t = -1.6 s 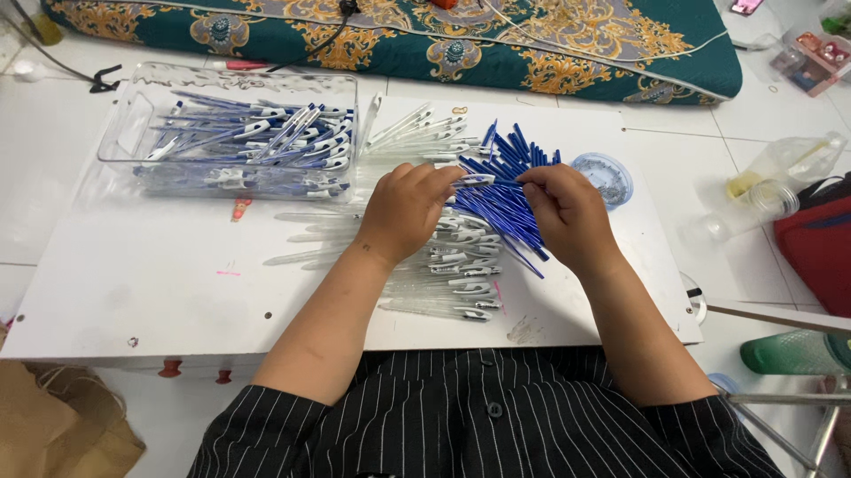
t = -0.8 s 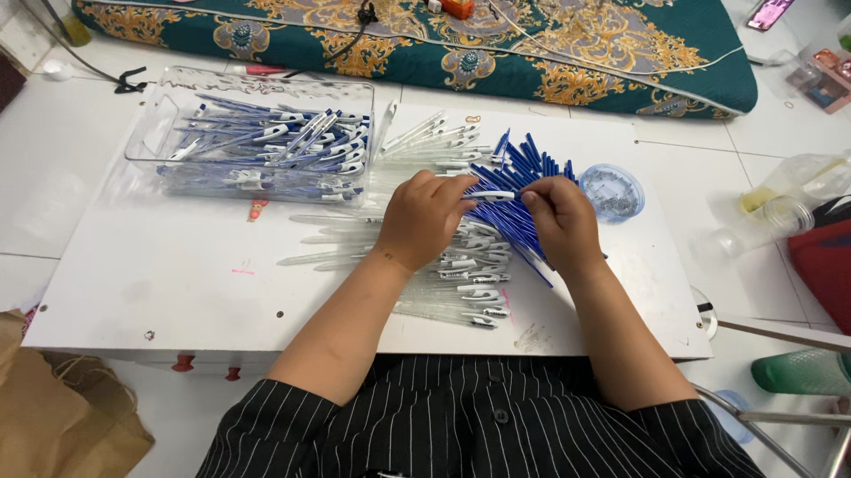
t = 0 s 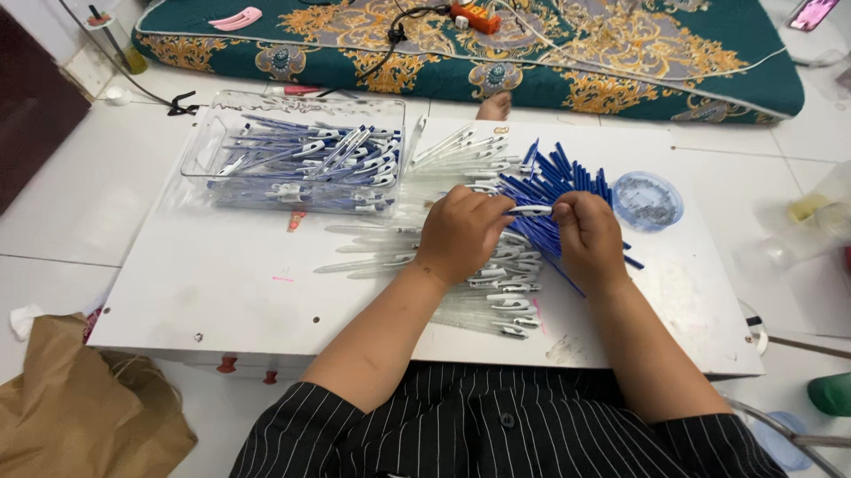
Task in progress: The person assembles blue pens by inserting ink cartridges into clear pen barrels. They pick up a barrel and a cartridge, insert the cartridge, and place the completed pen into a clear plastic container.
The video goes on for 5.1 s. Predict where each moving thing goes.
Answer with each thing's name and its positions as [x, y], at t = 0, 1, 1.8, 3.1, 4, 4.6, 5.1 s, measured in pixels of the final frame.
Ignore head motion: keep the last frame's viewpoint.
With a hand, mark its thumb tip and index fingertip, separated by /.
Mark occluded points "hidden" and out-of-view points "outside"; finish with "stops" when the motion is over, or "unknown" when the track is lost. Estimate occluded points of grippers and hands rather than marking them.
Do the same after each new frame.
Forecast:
clear pen barrel with white clip: hidden hidden [475, 203] [501, 207] [495, 205] [485, 196] [489, 199]
left hand: [509, 217]/[513, 203] [421, 157]/[435, 143] [472, 205]/[475, 199] [500, 212]/[501, 203] [497, 210]/[503, 195] [494, 203]/[493, 189] [497, 205]/[499, 192]
right hand: [562, 200]/[556, 213] [606, 200]/[607, 198] [657, 198]/[661, 192] [538, 201]/[534, 196] [541, 203]/[537, 195] [554, 197]/[549, 185] [581, 181]/[560, 176]

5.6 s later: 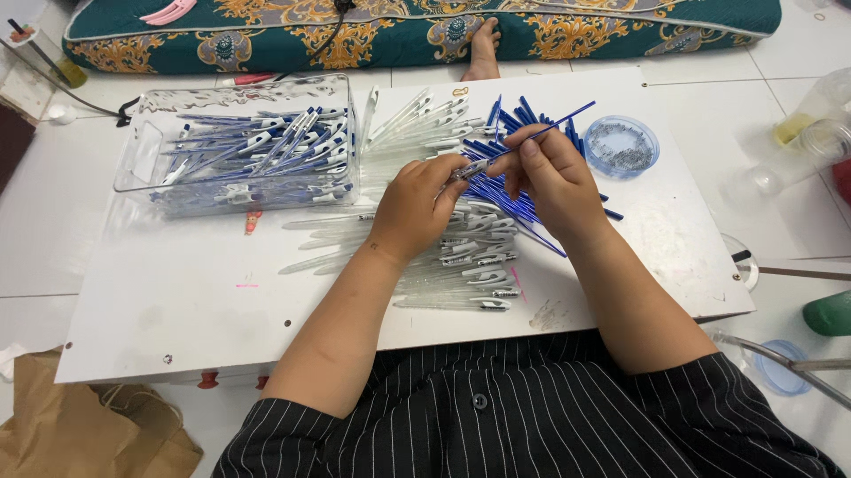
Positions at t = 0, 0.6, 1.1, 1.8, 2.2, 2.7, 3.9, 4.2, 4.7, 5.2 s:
clear pen barrel with white clip: [455, 175] [452, 164] [455, 169] [458, 172] [463, 176] [469, 186] [459, 189] [432, 167] [325, 133] hidden
left hand: [465, 179]/[470, 164] [459, 171]/[458, 156] [463, 175]/[462, 161] [461, 176]/[464, 159] [462, 182]/[468, 164] [475, 192]/[481, 174] [475, 206]/[477, 161] [437, 164]/[448, 153] [339, 145]/[358, 129] [349, 148]/[373, 116]
right hand: [527, 142]/[507, 140] [561, 153]/[558, 145] [527, 177]/[522, 167] [506, 158]/[499, 154] [502, 162]/[494, 160] [497, 165]/[480, 148] [493, 168]/[490, 178] [522, 141]/[514, 149] [567, 122]/[564, 126] [593, 115]/[591, 120]

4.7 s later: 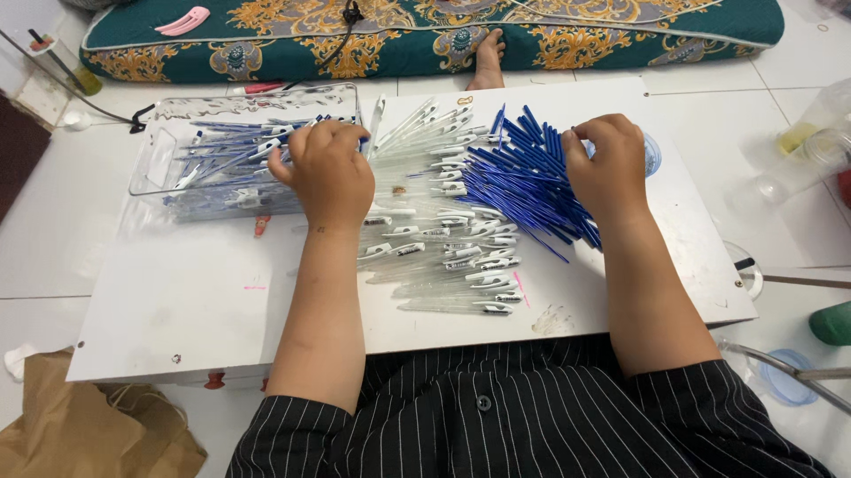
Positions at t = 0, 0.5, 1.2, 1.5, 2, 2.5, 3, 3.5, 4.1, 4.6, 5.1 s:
clear pen barrel with white clip: hidden hidden [436, 193] [437, 194] [439, 181] [440, 181] [441, 182] [442, 179] [454, 176] [460, 181] [462, 188]
left hand: [346, 152]/[365, 137] [356, 155]/[380, 124] [434, 199]/[437, 188] [435, 200]/[436, 195] [437, 183]/[439, 176] [436, 183]/[439, 177] [438, 183]/[441, 177] [440, 182]/[441, 176] [455, 180]/[459, 172] [453, 180]/[460, 176] [461, 191]/[466, 182]
right hand: [570, 131]/[567, 135] [595, 125]/[593, 129] [616, 158]/[623, 148] [618, 158]/[623, 152] [616, 156]/[618, 147] [624, 152]/[623, 148] [618, 149]/[619, 147] [617, 136]/[624, 134] [515, 169]/[494, 151] [504, 177]/[485, 159] [496, 185]/[479, 164]

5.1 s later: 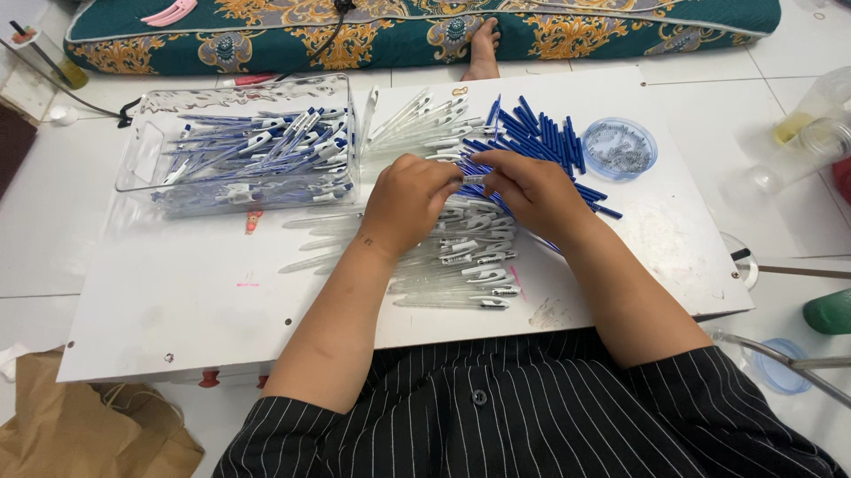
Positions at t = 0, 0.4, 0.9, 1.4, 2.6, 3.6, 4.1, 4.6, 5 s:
clear pen barrel with white clip: [457, 179] [452, 171] [453, 170] [457, 173] [443, 159] [446, 164] [454, 169] [454, 167] [461, 174]
dark blue pen plunger: hidden hidden hidden hidden hidden [533, 133] [504, 151] [500, 154] [495, 166]
left hand: [456, 183]/[461, 173] [449, 176]/[451, 167] [449, 176]/[453, 168] [452, 175]/[457, 169] [443, 165]/[446, 158] [448, 172]/[449, 162] [452, 174]/[457, 165] [452, 171]/[458, 163] [456, 175]/[463, 167]
right hand: [492, 176]/[474, 155] [504, 193]/[505, 186] [522, 164]/[503, 147] [514, 152]/[505, 156] [547, 134]/[543, 127] [515, 154]/[510, 140] [503, 160]/[504, 142] [527, 149]/[514, 136] [505, 157]/[497, 151]

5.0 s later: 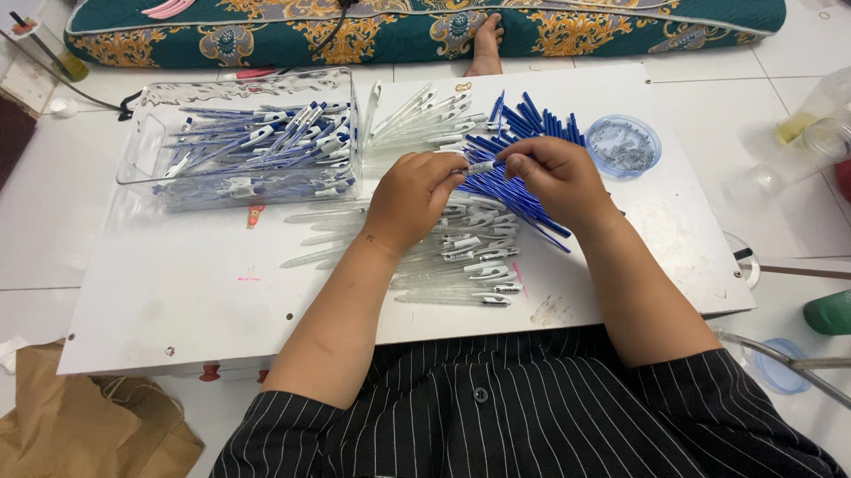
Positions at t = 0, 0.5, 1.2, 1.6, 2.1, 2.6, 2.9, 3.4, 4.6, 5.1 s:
left hand: [460, 172]/[468, 163] [463, 182]/[464, 155] [458, 181]/[453, 145] [463, 186]/[455, 157] [459, 176]/[460, 146] [323, 119]/[327, 96] [451, 191]/[454, 173] [455, 200]/[457, 192] [453, 186]/[453, 177] [452, 185]/[452, 177]
right hand: [510, 153]/[502, 147] [503, 153]/[497, 185] [507, 150]/[503, 166] [508, 146]/[506, 178] [523, 131]/[509, 160] [557, 123]/[558, 135] [584, 112]/[582, 116] [616, 139]/[622, 135] [625, 133]/[625, 135] [628, 121]/[637, 133]

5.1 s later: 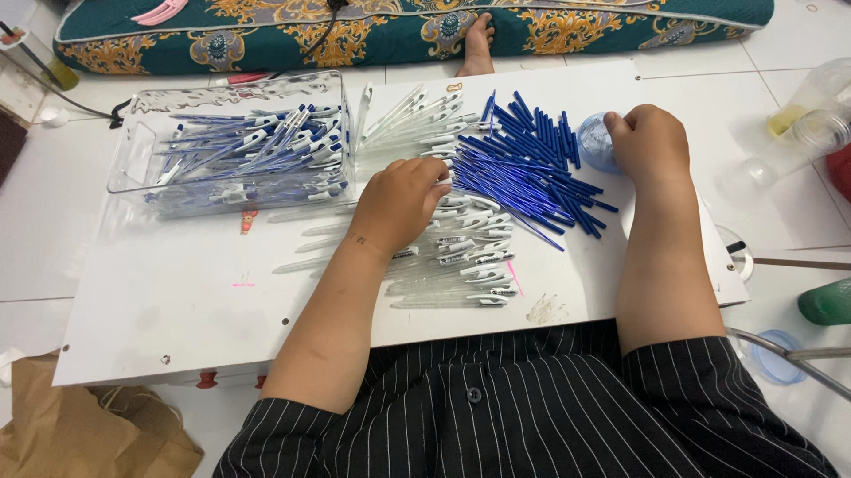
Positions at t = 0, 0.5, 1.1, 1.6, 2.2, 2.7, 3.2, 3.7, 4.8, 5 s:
clear pen barrel with white clip: [440, 185] [440, 184] [452, 180] [452, 178] [448, 177] [446, 174] [447, 173] [437, 164] [454, 178] [455, 178]
thin blue ink cartridge: hidden hidden hidden hidden hidden [535, 149] [491, 156] [500, 159] [498, 162] [479, 169]
left hand: [444, 183]/[444, 176] [446, 183]/[445, 175] [463, 182]/[459, 173] [461, 181]/[456, 175] [455, 180]/[452, 173] [452, 177]/[449, 168] [454, 178]/[451, 171] [447, 167]/[438, 144] [458, 180]/[466, 168] [456, 175]/[467, 165]
right hand: [617, 116]/[627, 128] [616, 106]/[620, 109] [485, 161]/[487, 162] [471, 170]/[472, 156] [501, 169]/[502, 168] [535, 135]/[529, 138] [489, 160]/[490, 152] [506, 151]/[510, 97] [474, 167]/[459, 156] [461, 189]/[463, 144]

